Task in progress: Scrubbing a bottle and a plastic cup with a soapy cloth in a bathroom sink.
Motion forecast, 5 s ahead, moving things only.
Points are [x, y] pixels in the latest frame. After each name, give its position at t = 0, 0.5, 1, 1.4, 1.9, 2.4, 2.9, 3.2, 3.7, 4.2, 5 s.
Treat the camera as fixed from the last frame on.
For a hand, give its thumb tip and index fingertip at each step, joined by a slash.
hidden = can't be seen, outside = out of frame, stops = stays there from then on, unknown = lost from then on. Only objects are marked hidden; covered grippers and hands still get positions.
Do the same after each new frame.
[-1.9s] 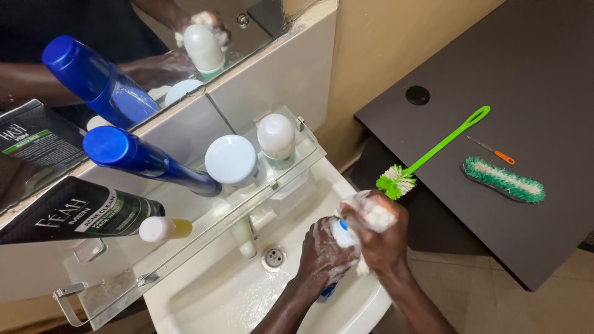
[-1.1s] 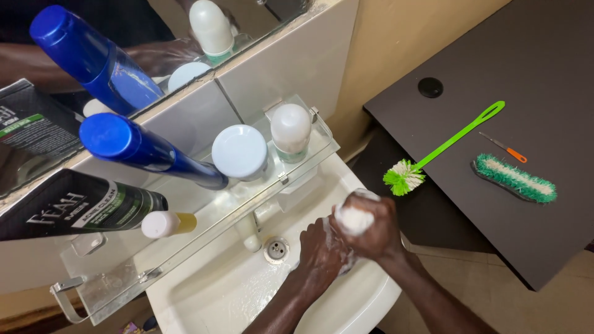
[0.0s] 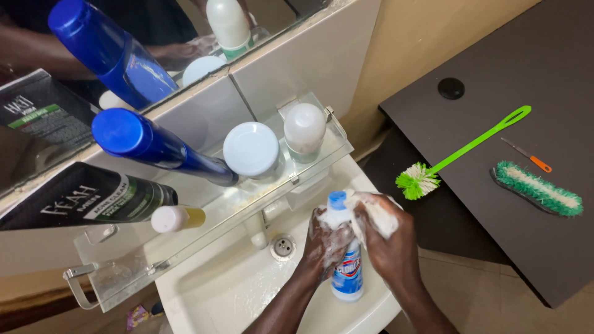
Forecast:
white Clorox bottle with blue cap: [344, 249] [343, 247] [320, 243] [346, 270] [328, 268] [330, 264] [334, 272] [344, 260] [337, 247] [341, 231] [341, 225]
soapy white cloth: [376, 219] [363, 229] [371, 201] [380, 215] [370, 224] [362, 231] [351, 213] [381, 204] [342, 232] [361, 257] [373, 240]
left hand: [351, 249]/[340, 233] [351, 220]/[340, 207] [344, 251]/[337, 236] [366, 259]/[355, 233] [327, 242]/[322, 224] [345, 238]/[339, 219] [361, 258]/[346, 235] [362, 265]/[343, 231] [364, 240]/[346, 222] [367, 219]/[360, 214] [342, 182]/[352, 184]
right hand: [357, 211]/[356, 200] [345, 223]/[348, 207] [356, 208]/[357, 198] [361, 183]/[355, 196] [351, 218]/[362, 192] [350, 220]/[352, 222] [326, 215]/[342, 219] [358, 199]/[367, 199] [353, 228]/[359, 226] [351, 240]/[361, 242] [361, 225]/[378, 241]

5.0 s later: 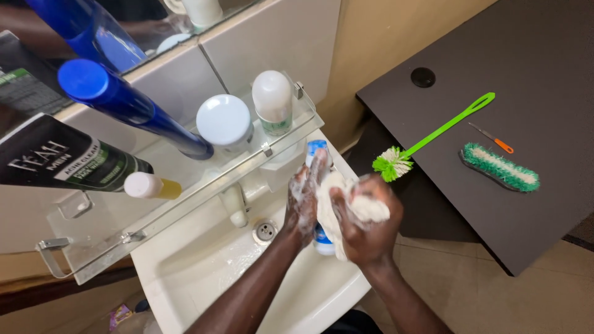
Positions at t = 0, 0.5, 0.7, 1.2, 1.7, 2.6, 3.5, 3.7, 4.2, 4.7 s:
white Clorox bottle with blue cap: [321, 199] [327, 184] [333, 198] [337, 194] [330, 194] [329, 203] [316, 234] [310, 238] [307, 244] [307, 247]
soapy white cloth: [348, 206] [348, 203] [369, 171] [371, 170] [370, 166] [375, 189] [346, 182] [333, 193] [324, 200] [332, 204]
left hand: [319, 156]/[331, 161] [323, 158]/[329, 166] [330, 151]/[340, 165] [336, 149]/[347, 164] [344, 162]/[342, 170] [351, 214]/[331, 192] [327, 229]/[320, 196] [321, 229]/[319, 215] [330, 229]/[313, 208] [311, 235]/[305, 208]
right hand: [337, 193]/[352, 207] [327, 192]/[335, 194] [356, 164]/[368, 154] [369, 150]/[383, 161] [367, 144]/[374, 149] [371, 179]/[353, 163] [329, 160]/[334, 163] [314, 192]/[320, 188] [316, 198]/[318, 179] [322, 183]/[312, 178]

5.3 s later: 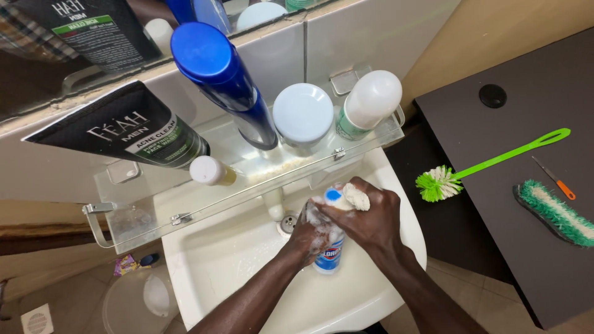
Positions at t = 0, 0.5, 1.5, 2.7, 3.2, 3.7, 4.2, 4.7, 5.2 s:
white Clorox bottle with blue cap: [329, 236] [340, 225] [291, 246] [259, 242] [246, 250] [224, 240] [250, 250] [260, 259] [267, 233]
soapy white cloth: [353, 198] [370, 226] [343, 248] [315, 240] [320, 235] [284, 251] [324, 264] [315, 267] [309, 265]
left hand: [339, 221]/[332, 205] [351, 204]/[350, 193] [277, 225]/[278, 221] [238, 215]/[227, 212] [237, 212]/[228, 205] [225, 228]/[217, 215] [244, 251]/[240, 231] [260, 244]/[256, 226] [252, 230]/[252, 219]
right hand: [321, 204]/[340, 189] [354, 200]/[360, 189] [343, 219]/[336, 214] [314, 208]/[307, 210] [301, 215]/[304, 219] [265, 241]/[269, 227] [324, 239]/[305, 235] [306, 274]/[298, 261] [300, 274]/[293, 265]

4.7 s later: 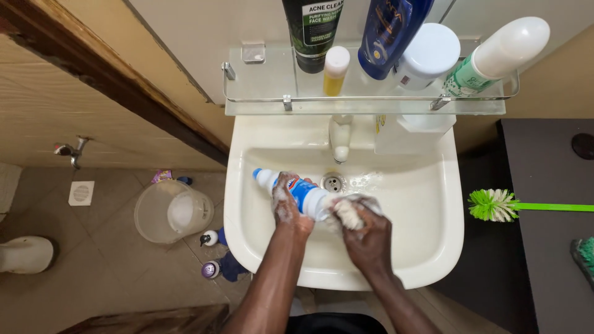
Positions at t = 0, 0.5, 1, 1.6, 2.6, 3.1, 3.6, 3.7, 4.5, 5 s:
white Clorox bottle with blue cap: [297, 193] [300, 188] [305, 183] [319, 191] [315, 205] [277, 170] [255, 196] [249, 201] [227, 200] [209, 211]
soapy white cloth: [347, 212] [343, 208] [347, 207] [363, 226] [334, 189] [296, 201] [375, 189] [394, 186] [379, 174] [312, 188]
left hand: [304, 177]/[303, 166] [290, 178]/[292, 171] [287, 171]/[290, 167] [293, 173]/[297, 171] [304, 178]/[309, 181] [266, 159]/[281, 162] [260, 170]/[260, 168] [260, 180]/[253, 169] [242, 210]/[236, 197] [229, 193]/[224, 185]
right hand: [336, 215]/[334, 201] [331, 214]/[329, 202] [335, 205]/[338, 192] [359, 216]/[357, 202] [322, 181]/[319, 177] [273, 198]/[285, 206] [365, 184]/[366, 177] [377, 180]/[396, 170] [385, 185]/[377, 167] [307, 180]/[314, 174]

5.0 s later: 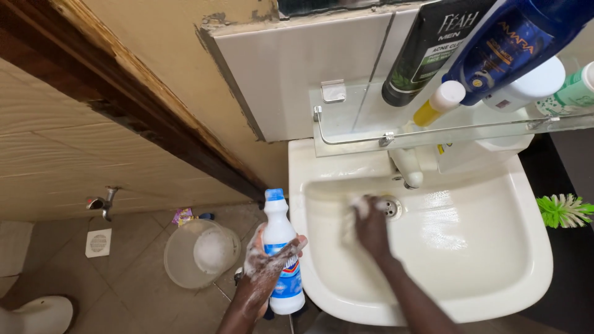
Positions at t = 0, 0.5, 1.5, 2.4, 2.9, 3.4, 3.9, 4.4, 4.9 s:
white Clorox bottle with blue cap: [282, 254] [272, 246] [336, 269] [327, 265] [322, 250] [352, 219] [359, 224] [385, 249] [379, 252]
soapy white cloth: [358, 214] [370, 243] [390, 227] [425, 190] [381, 236] [362, 238] [362, 242] [401, 222] [452, 213]
left hand: [302, 234]/[290, 224] [298, 233]/[283, 223] [344, 251]/[332, 243] [344, 252]/[310, 234] [329, 240]/[301, 226] [343, 207]/[356, 207] [338, 222]/[368, 217] [373, 220]/[380, 217] [400, 246]/[381, 224]
right hand: [353, 207]/[358, 200] [359, 223]/[369, 213] [387, 237]/[398, 213] [417, 194]/[420, 185] [382, 230]/[389, 214] [363, 226]/[378, 221] [323, 251]/[353, 263] [384, 216]/[383, 198] [454, 198]/[448, 201]

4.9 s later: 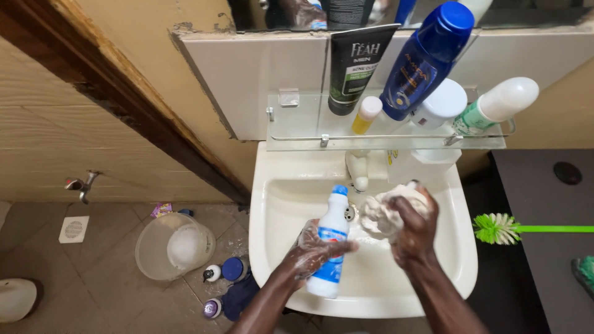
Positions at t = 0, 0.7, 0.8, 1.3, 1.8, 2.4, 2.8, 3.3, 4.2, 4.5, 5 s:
white Clorox bottle with blue cap: [330, 244] [329, 233] [325, 240] [319, 239] [312, 242] [288, 218] [305, 212] [317, 210] [319, 215] [321, 218] [335, 232]
soapy white cloth: [390, 212] [355, 204] [353, 214] [346, 207] [332, 205] [302, 238] [324, 249] [398, 243] [355, 230] [357, 219] [374, 204]
left hand: [347, 239]/[336, 221] [345, 252]/[331, 223] [335, 248]/[325, 226] [313, 228]/[326, 217] [306, 214]/[317, 205] [297, 204]/[309, 198] [302, 200]/[307, 189] [290, 178]/[316, 180] [304, 206]/[333, 205] [312, 209]/[340, 210] [326, 222]/[329, 215]
right hand: [391, 198]/[388, 201] [342, 196]/[331, 197] [345, 209]/[330, 205] [334, 199]/[337, 199] [318, 205]/[328, 199] [296, 229]/[307, 229] [313, 246]/[326, 245] [380, 231]/[388, 230] [337, 230]/[354, 228] [333, 224]/[348, 218] [357, 200]/[356, 200]

